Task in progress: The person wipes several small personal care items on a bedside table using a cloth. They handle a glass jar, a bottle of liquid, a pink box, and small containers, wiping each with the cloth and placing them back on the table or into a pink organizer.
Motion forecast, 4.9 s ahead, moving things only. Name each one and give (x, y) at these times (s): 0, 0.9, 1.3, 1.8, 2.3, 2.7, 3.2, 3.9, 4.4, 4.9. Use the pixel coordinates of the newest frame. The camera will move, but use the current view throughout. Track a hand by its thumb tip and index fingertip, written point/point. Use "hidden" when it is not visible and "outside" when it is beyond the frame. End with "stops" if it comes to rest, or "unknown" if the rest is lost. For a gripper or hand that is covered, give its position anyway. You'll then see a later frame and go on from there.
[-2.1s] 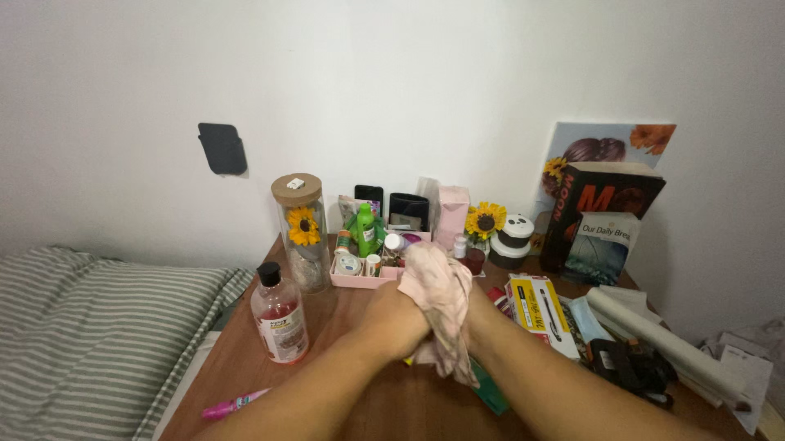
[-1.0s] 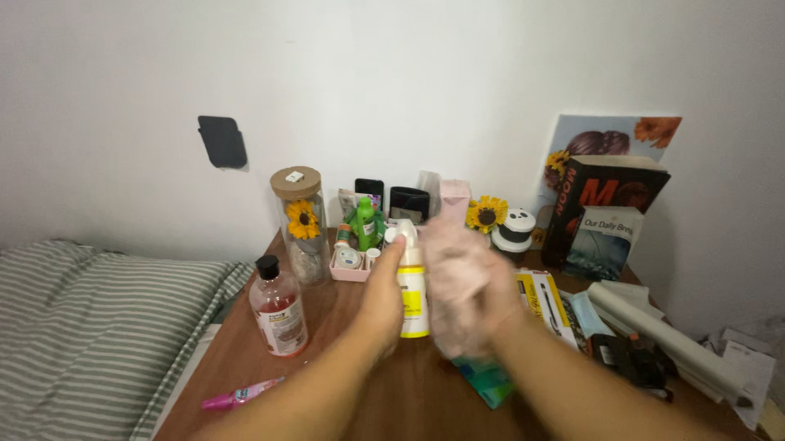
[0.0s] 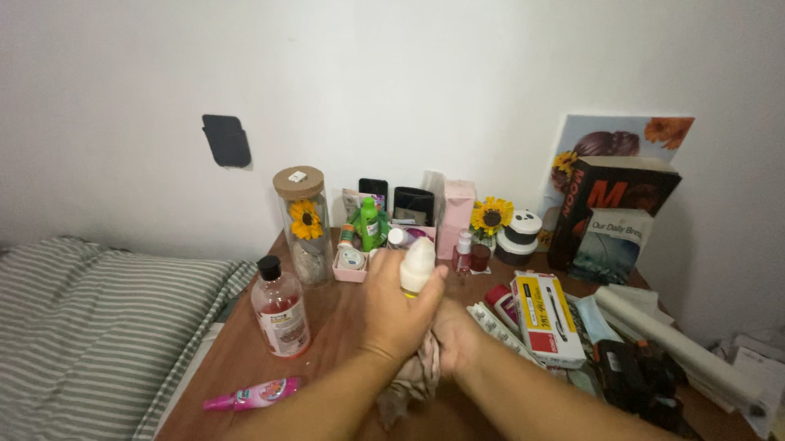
pale pink cloth: (415, 374) (433, 371) (493, 344) (516, 316) (512, 304) (542, 244) (445, 334) (391, 393) (392, 362) (407, 360)
small white bottle with yellow label: (415, 282) (340, 306) (316, 314) stops
small red spray bottle with white top: (462, 252) (462, 252) (462, 252) (470, 239) (469, 241) (438, 217) (426, 235) (360, 282) (365, 276) (370, 270)
left hand: (441, 269)/(415, 266) (329, 305)/(326, 298) (408, 275)/(407, 265) (474, 255)/(459, 246) (470, 259)/(455, 246) (426, 212)/(435, 221) (407, 235)/(411, 242) (352, 274)/(356, 278) (368, 281)/(371, 279) (374, 277)/(395, 285)
right hand: (408, 288)/(389, 299) (452, 319)/(424, 327) (517, 288)/(487, 299) (547, 271)/(522, 273) (545, 264)/(517, 269) (574, 224)/(537, 210) (419, 229)/(417, 212) (384, 321)/(374, 306) (367, 258)/(347, 257) (401, 253)/(387, 263)

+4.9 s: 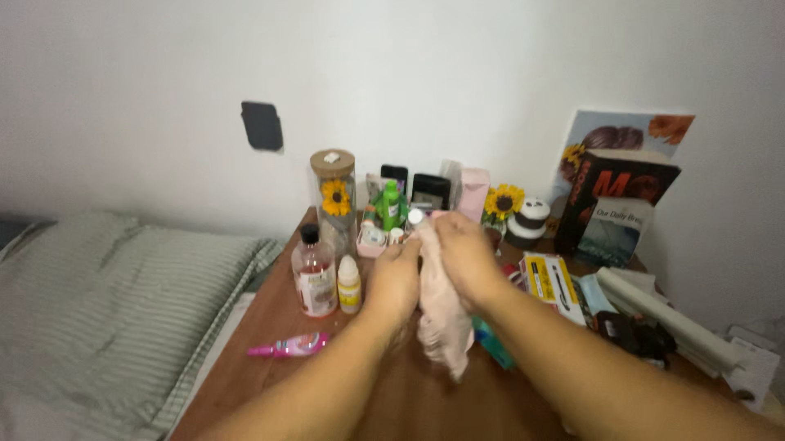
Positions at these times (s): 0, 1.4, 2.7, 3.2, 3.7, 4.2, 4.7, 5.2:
pale pink cloth: (442, 306) (459, 328) (458, 339) (454, 352) (437, 388) (444, 374) stops
small red spray bottle with white top: (417, 224) hidden (450, 291) (449, 300) (423, 289) (436, 293) (432, 289) (451, 298)
left hand: (415, 236)/(431, 245) (431, 265)/(444, 282) (405, 267)/(423, 265) (411, 266)/(423, 282) (394, 270)/(403, 289) (411, 272)/(425, 283) (410, 269)/(423, 280) (422, 273)/(447, 283)
right hand: (438, 217)/(425, 226) (454, 254)/(441, 259) (441, 284)/(435, 273) (450, 265)/(419, 279) (433, 296)/(409, 312) (439, 288)/(418, 296) (443, 282)/(424, 288) (446, 283)/(429, 292)

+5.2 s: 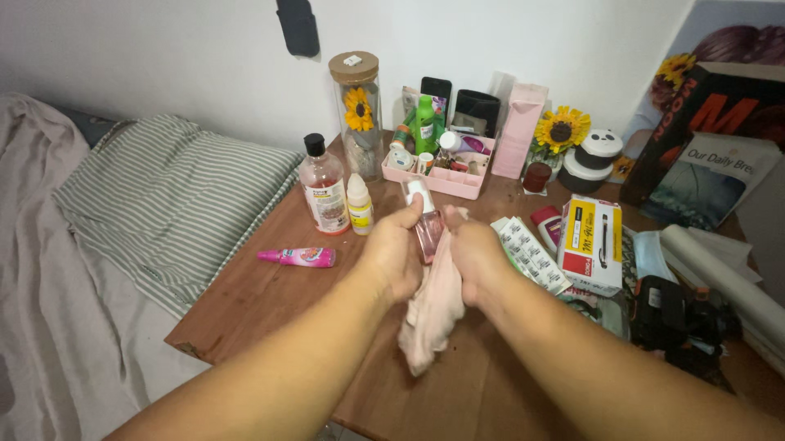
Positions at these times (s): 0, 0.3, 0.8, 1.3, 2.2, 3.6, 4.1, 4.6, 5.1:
pale pink cloth: (433, 300) (420, 291) (435, 294) (464, 338) (563, 241) (557, 177) (481, 239) (478, 250) (453, 257)
small red spray bottle with white top: (424, 220) (399, 210) (387, 222) (350, 223) hidden (344, 221) stops
small dark red jar: (536, 178) (536, 178) (536, 178) (536, 178) (545, 167) (483, 156) (458, 173) (454, 182) (460, 173)
left hand: (419, 194)/(448, 209) (406, 188)/(422, 194) (398, 213)/(389, 206) (356, 229)/(344, 213) (539, 175)/(532, 166) (475, 159)/(477, 142) (471, 193)/(460, 160) (469, 199)/(459, 164) (463, 178)/(467, 171)
right hand: (452, 210)/(432, 218) (443, 206)/(420, 209) (441, 224)/(430, 225) (415, 289)/(426, 279) (601, 183)/(569, 187) (569, 101)/(544, 97) (473, 148)/(457, 150) (483, 160)/(463, 160) (482, 157)/(448, 167)

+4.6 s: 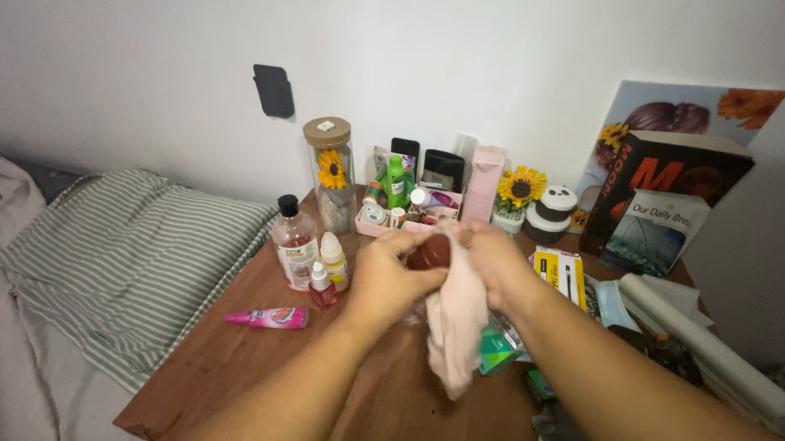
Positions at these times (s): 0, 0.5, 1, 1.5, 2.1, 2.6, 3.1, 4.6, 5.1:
pale pink cloth: (455, 312) (431, 321) (427, 329) (429, 339) (421, 339) (425, 360) (394, 368) stops
small dark red jar: (429, 254) (434, 244) (423, 253) (418, 267) (407, 283) (372, 297) hidden hidden hidden
tall pink box: (483, 184) (483, 184) (483, 184) (483, 184) (483, 184) (483, 184) (483, 184) (398, 299) (376, 296)
left hand: (444, 268)/(433, 234) (437, 248)/(440, 239) (412, 254)/(415, 240) (408, 266)/(428, 232) (415, 265)/(411, 246) (374, 305)/(373, 277) (344, 307)/(340, 292) (392, 273)/(408, 288) (366, 258)/(375, 278)
right hand: (455, 227)/(436, 226) (453, 225)/(423, 234) (426, 261)/(413, 241) (428, 268)/(412, 247) (418, 281)/(405, 257) (400, 318)/(396, 294) (452, 240)/(455, 239) (408, 361)/(429, 294) (401, 392)/(399, 355)

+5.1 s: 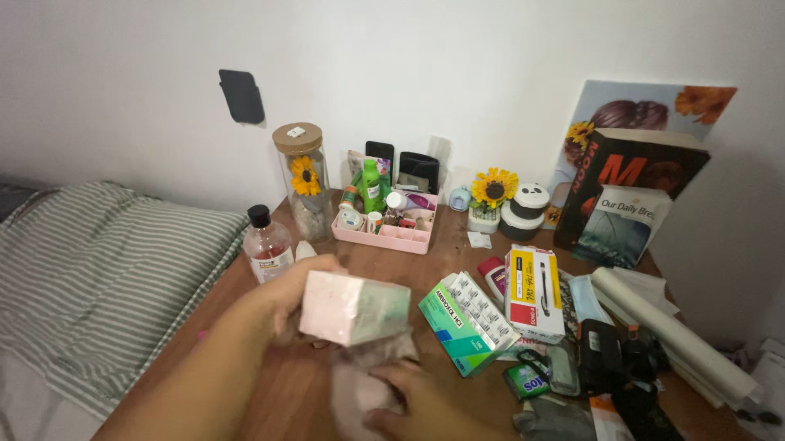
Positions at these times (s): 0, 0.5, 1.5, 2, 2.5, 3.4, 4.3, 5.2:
tall pink box: (355, 310) (456, 335) (510, 360) stops
light blue case with strap: (460, 198) (460, 198) (460, 198) hidden hidden (415, 358) stops
pink organizer tray with toiletries: (385, 218) (385, 218) (385, 218) (385, 218) (385, 218) (385, 218) (393, 226) (401, 227)
left hand: (343, 271)/(353, 290) (437, 296)/(442, 343) (438, 240)/(433, 245) (465, 200)/(471, 183) (461, 199)/(462, 194) (412, 328)/(409, 324) (374, 265)/(376, 269) (366, 236)/(365, 237)
right hand: (385, 404)/(382, 366) (452, 383)/(467, 315) (568, 294)/(585, 284) (524, 212)/(503, 226) (513, 222)/(497, 235) (417, 272)/(419, 265) (426, 239)/(421, 238) (444, 247)/(439, 242)

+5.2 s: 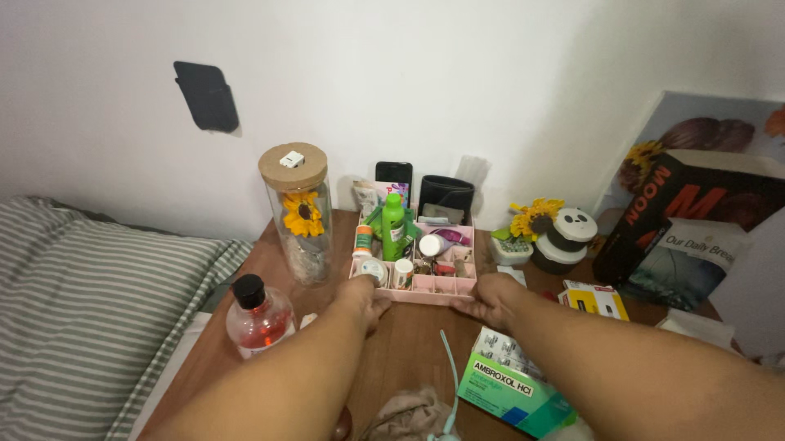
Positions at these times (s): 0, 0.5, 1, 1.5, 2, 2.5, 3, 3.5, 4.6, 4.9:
pale pink cloth: (411, 416) (411, 416) (411, 416) (411, 416) (411, 416) (411, 416) (411, 416) (411, 416) (462, 400) (462, 297)
pink organizer tray with toiletries: (415, 260) (413, 265) (419, 259) (429, 260) (436, 352) outside outside outside outside outside
left hand: (376, 279)/(373, 277) (390, 294)/(349, 287) (398, 284)/(364, 273) (410, 302)/(362, 286) outside outside outside outside outside outside
right hand: (473, 291)/(464, 282) (469, 298)/(464, 291) (479, 292)/(468, 285) (509, 310)/(491, 296) outside/(572, 433) outside outside outside outside (497, 353)/(487, 341)

